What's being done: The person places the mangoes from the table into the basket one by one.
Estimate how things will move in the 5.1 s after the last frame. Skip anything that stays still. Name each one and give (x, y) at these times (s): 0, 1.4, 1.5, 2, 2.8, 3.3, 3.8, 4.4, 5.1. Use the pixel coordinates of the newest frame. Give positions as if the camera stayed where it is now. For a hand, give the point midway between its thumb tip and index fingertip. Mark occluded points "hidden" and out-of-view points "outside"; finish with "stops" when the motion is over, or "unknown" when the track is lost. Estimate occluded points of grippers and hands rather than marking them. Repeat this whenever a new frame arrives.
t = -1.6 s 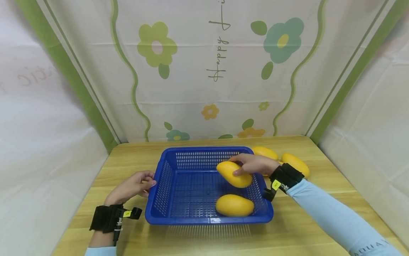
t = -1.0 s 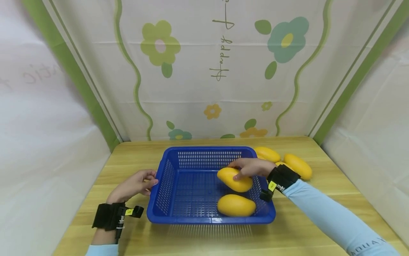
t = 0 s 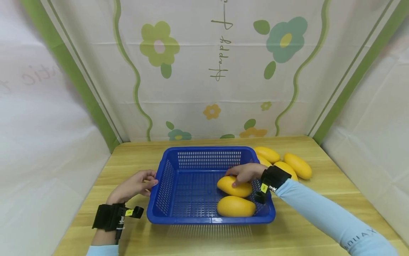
right hand: (228, 185) (233, 177) (234, 176) (245, 165) (259, 161) (266, 161) (273, 162) (279, 162) (285, 169)

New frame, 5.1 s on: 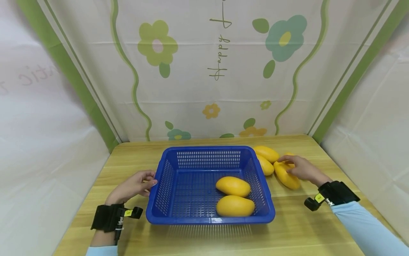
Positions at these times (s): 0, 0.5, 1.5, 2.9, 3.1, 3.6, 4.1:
yellow mango: (286, 176) (282, 176) (279, 180) (280, 185) (280, 185) (281, 185) (284, 185)
right hand: (285, 169) (286, 173) (282, 178) (282, 186) stops

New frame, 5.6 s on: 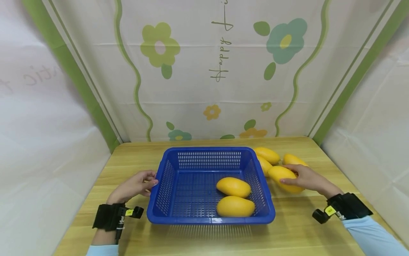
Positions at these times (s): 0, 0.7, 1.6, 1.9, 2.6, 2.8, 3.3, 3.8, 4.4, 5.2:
yellow mango: (285, 179) (285, 176) (284, 172) (283, 171) (274, 168) (271, 168) (268, 166) (262, 163) (253, 161) (248, 159)
right hand: (281, 176) (282, 172) (281, 167) (280, 166) (273, 163) (269, 164) (266, 162) (260, 160) (251, 158) (245, 156)

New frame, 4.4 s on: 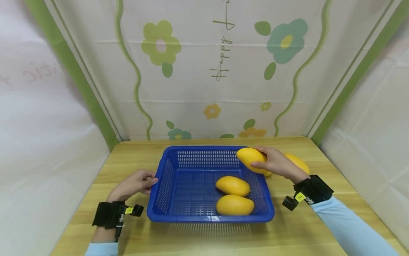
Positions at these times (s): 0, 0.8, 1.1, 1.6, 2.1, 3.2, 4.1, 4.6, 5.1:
yellow mango: (253, 160) (248, 159) (245, 158) (241, 159) (237, 160) (232, 164) (231, 168) stops
right hand: (251, 157) (245, 155) (242, 156) (237, 159) (233, 159) (229, 162) (229, 167) stops

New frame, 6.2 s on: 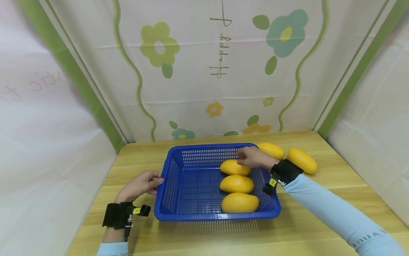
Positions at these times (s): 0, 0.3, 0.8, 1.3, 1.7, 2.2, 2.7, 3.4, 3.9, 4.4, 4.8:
right hand: (237, 159) (241, 155) (251, 148) (265, 143) (270, 148) (268, 154) (266, 156) (267, 160) (266, 162) (267, 166) (261, 166)

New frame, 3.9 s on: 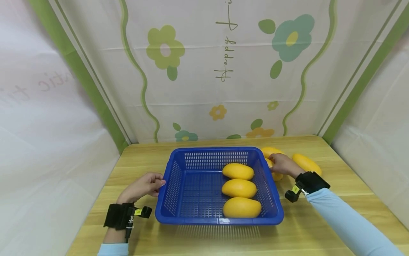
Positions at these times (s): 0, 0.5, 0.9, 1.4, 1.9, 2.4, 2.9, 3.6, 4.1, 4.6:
yellow mango: (274, 171) (275, 173) (276, 174) (277, 172) (278, 172) (281, 171) (282, 170) (284, 167) (283, 165) (280, 165)
right hand: (269, 166) (270, 170) (264, 170) (271, 171) (275, 174) (279, 170) (282, 169) (284, 164) (284, 162) (281, 163)

